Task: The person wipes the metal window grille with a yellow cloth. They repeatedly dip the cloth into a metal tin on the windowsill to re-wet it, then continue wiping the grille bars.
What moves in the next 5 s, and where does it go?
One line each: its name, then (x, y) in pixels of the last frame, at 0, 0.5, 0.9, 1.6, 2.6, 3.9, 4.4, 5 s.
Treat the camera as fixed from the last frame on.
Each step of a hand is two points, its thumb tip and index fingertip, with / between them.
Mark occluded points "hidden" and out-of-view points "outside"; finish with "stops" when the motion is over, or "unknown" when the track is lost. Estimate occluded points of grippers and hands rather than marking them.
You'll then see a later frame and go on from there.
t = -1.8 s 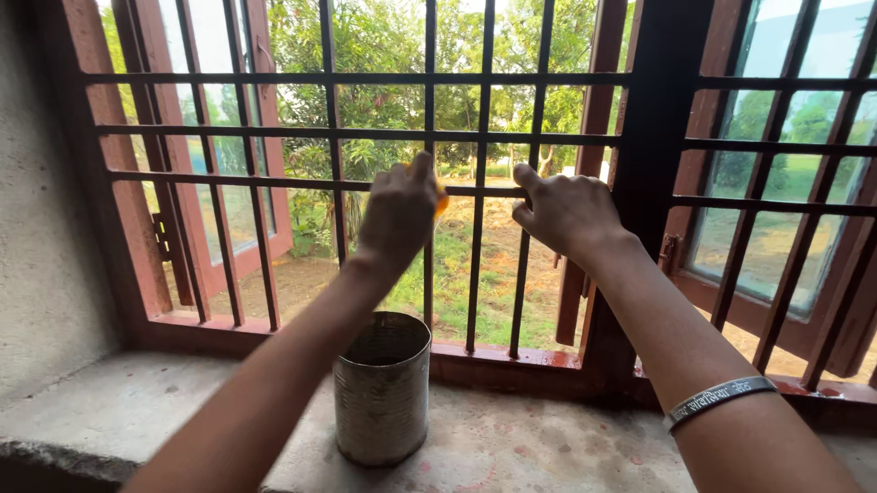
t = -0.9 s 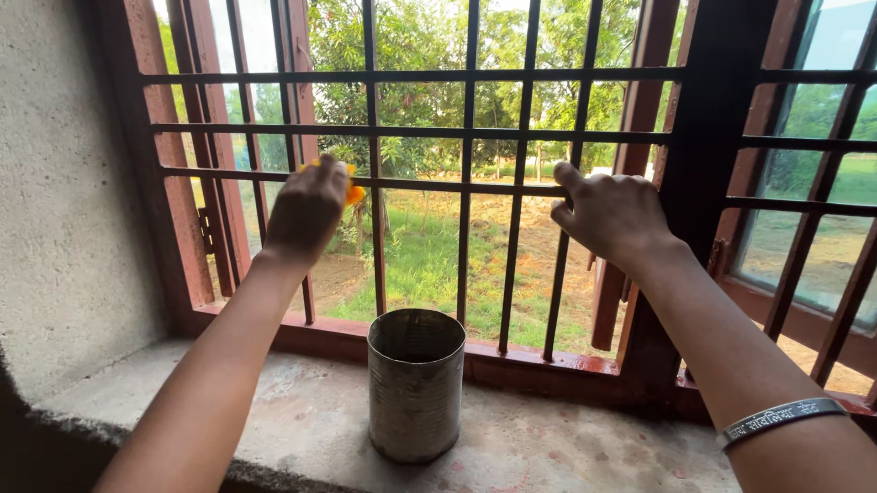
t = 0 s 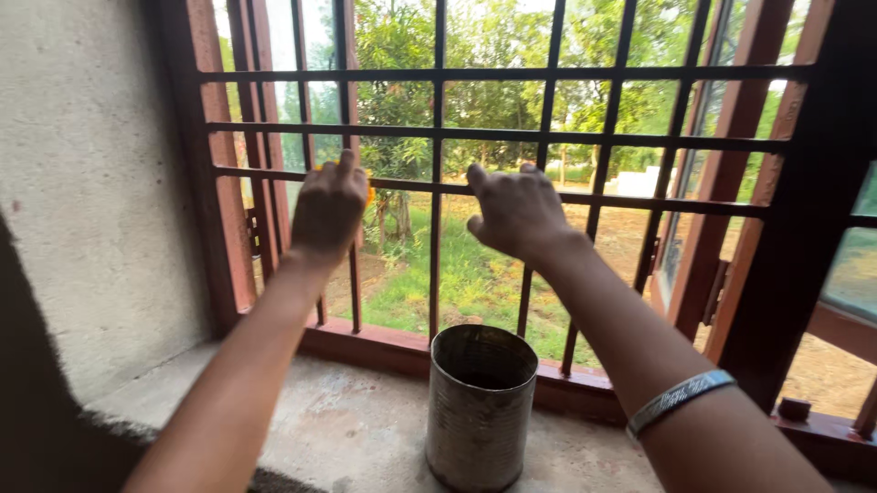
yellow cloth: (354, 183) (346, 179) (409, 180) (378, 181) (404, 182) (393, 178) (376, 185) (380, 193)
left hand: (350, 181)/(350, 178) (342, 184)/(343, 184) (429, 180)/(421, 182) (383, 183)/(379, 181) (409, 190)/(412, 178) (421, 185)/(411, 174) (387, 187)/(381, 177) (370, 192)/(357, 172)
right hand: (478, 222)/(484, 187) (478, 208)/(484, 193) (481, 215)/(486, 192) (487, 217)/(486, 193) (486, 218)/(481, 189) (484, 221)/(484, 187) (484, 219)/(486, 191) (481, 242)/(484, 191)

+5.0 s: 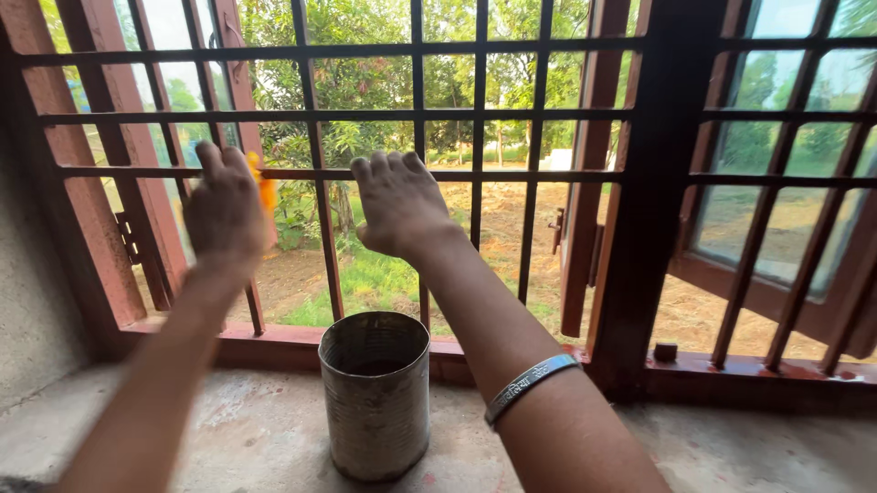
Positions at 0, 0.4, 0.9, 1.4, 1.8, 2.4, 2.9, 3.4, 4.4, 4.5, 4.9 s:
yellow cloth: (258, 185) (375, 221) (361, 358) (357, 352) (354, 348) (350, 341) (361, 348) hidden hidden hidden hidden
left hand: (245, 185)/(227, 164) (340, 193)/(354, 208) (365, 297)/(344, 316) (379, 304)/(362, 332) (378, 306)/(355, 342) (374, 308)/(380, 317) (359, 295)/(370, 317) (367, 299)/(373, 318) (381, 299)/(377, 328) (376, 297)/(373, 327) (349, 265)/(369, 309)
right hand: (368, 228)/(366, 175) (366, 248)/(368, 164) (346, 378)/(347, 365) (369, 401)/(383, 395) (338, 373)/(353, 379) (342, 359)/(360, 358) (370, 355)/(341, 349) (333, 336)/(361, 357) (332, 343)/(350, 359) (337, 338)/(358, 358) (336, 310)/(367, 343)

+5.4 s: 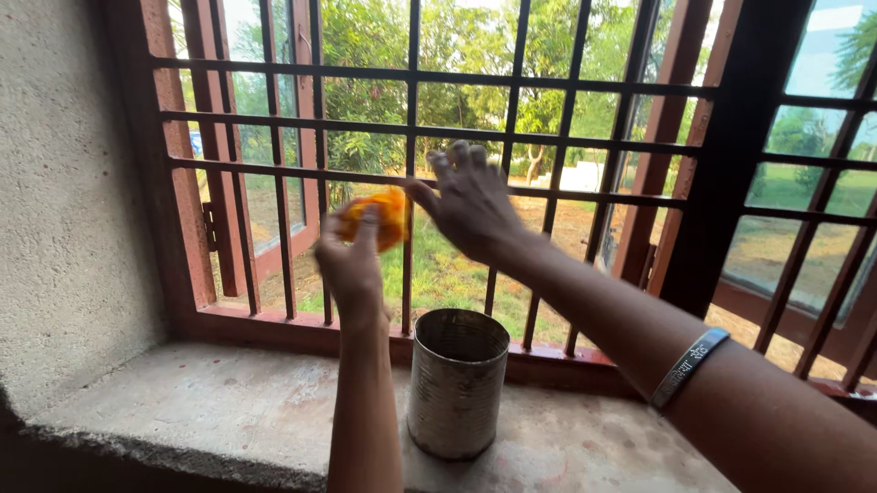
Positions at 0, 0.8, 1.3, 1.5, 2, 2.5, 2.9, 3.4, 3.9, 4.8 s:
yellow cloth: (378, 219) (419, 169) (423, 170) (415, 169) (432, 173) (400, 170) (422, 179) (419, 187) (358, 172) (441, 110)
left hand: (370, 208)/(363, 203) (407, 174)/(409, 162) (429, 177)/(422, 165) (420, 177)/(411, 162) (434, 186)/(428, 168) (405, 182)/(403, 162) (431, 186)/(416, 170) (419, 172)/(419, 169) (357, 165)/(354, 162) (437, 117)/(446, 111)
right hand: (410, 199)/(431, 163) (450, 205)/(459, 197) (449, 197)/(456, 189) (450, 200)/(457, 188) (453, 201)/(460, 190) (451, 201)/(456, 192) (448, 200)/(458, 191) (450, 202)/(456, 190) (451, 202)/(456, 190) (519, 129)/(539, 79)

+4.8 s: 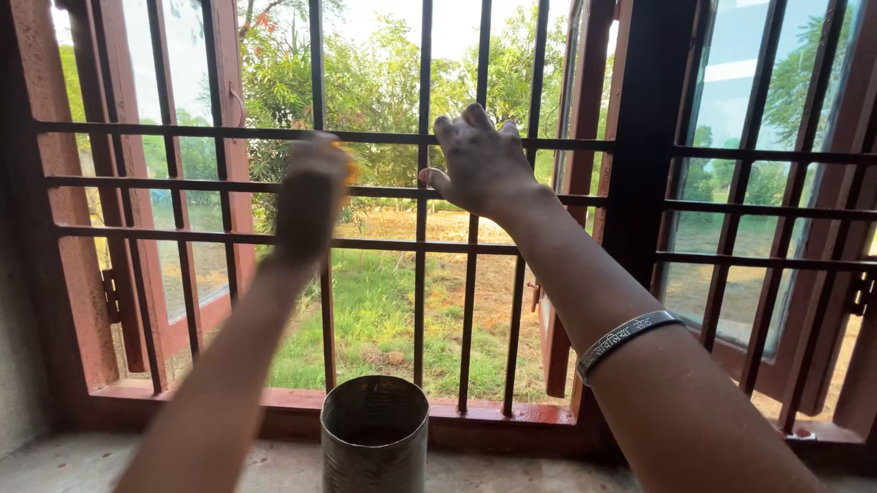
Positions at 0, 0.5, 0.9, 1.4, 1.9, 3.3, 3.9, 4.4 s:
yellow cloth: (343, 164) (361, 168) (393, 155) (381, 164) (409, 97) (505, 93) (537, 137) (449, 138)
left hand: (339, 171)/(348, 165) (366, 174)/(373, 169) (423, 183)/(419, 186) (382, 177)/(386, 182) (417, 118)/(426, 103) (477, 113)/(438, 102) (437, 176)/(410, 125) (435, 175)/(409, 124)
right hand: (425, 180)/(443, 129) (422, 178)/(444, 120) (426, 177)/(443, 115) (429, 176)/(442, 117) (431, 177)/(443, 122) (509, 91)/(500, 67) (533, 134)/(533, 134) (457, 141)/(445, 123)

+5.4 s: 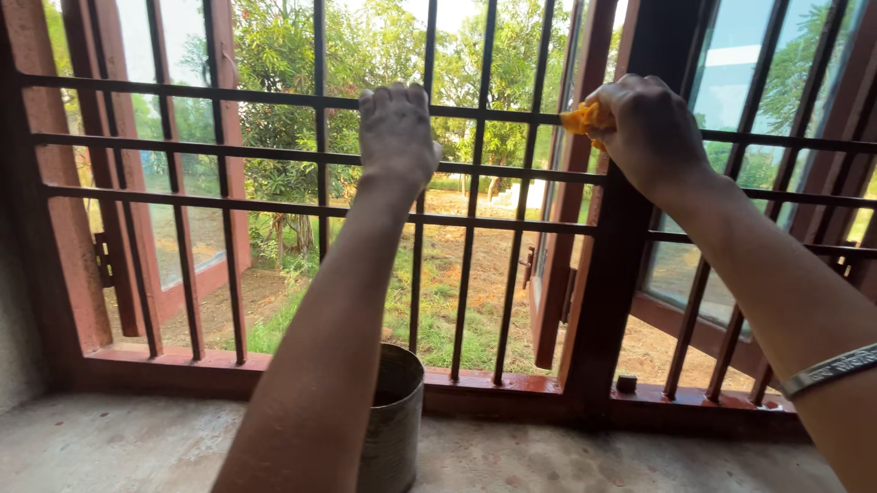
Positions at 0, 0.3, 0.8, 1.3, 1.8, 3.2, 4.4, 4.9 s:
yellow cloth: (586, 119) (581, 124) (587, 154) (591, 169) (645, 113) (629, 239) (627, 171) (615, 195)
left hand: (428, 150)/(408, 102) (427, 123)/(417, 97) (554, 153)/(554, 98) (542, 143)/(558, 96) (544, 144)/(557, 103) (593, 190)/(572, 129) (590, 230)/(570, 150) (591, 230)/(573, 151)
right hand: (586, 132)/(591, 106) (587, 143)/(595, 127) (599, 150)/(596, 153) (603, 177)/(601, 164) (658, 130)/(670, 122) (635, 231)/(638, 227) (628, 197)/(616, 188) (631, 218)/(609, 205)

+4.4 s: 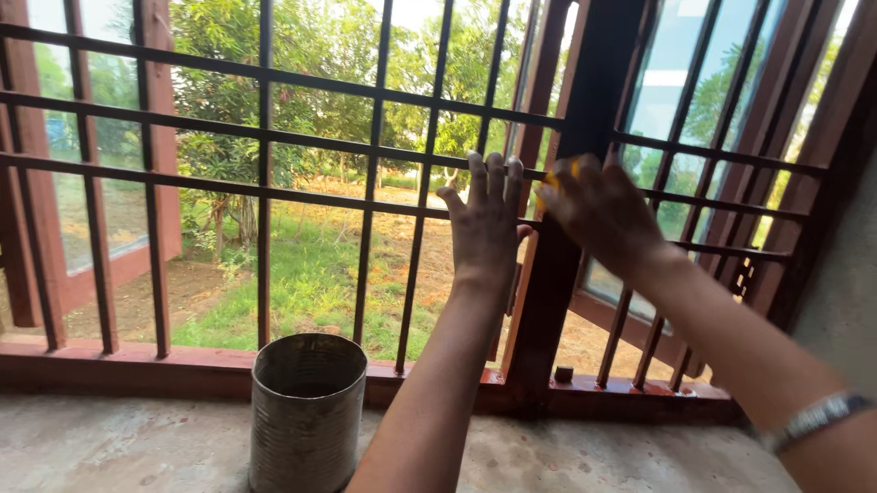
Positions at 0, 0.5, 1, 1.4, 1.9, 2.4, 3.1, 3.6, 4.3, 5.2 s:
yellow cloth: (562, 178) (551, 200) (545, 204) (320, 343) (355, 389) (363, 382) (312, 358) (301, 357) (333, 340) (320, 301)
left hand: (528, 231)/(511, 155) (528, 232)/(514, 156) (501, 231)/(475, 183) (289, 358)/(274, 363) (265, 356)/(266, 362) (290, 355)/(264, 377) (306, 303)/(277, 353) (290, 314)/(283, 347) (313, 306)/(304, 316) (312, 328)/(302, 316)
right hand: (562, 203)/(552, 193) (564, 222)/(546, 209) (548, 205)/(541, 189) (285, 354)/(283, 320) (305, 433)/(304, 416) (294, 406)/(294, 396) (279, 339)/(300, 359) (297, 372)/(290, 350) (308, 289)/(306, 294) (302, 282)/(299, 329)

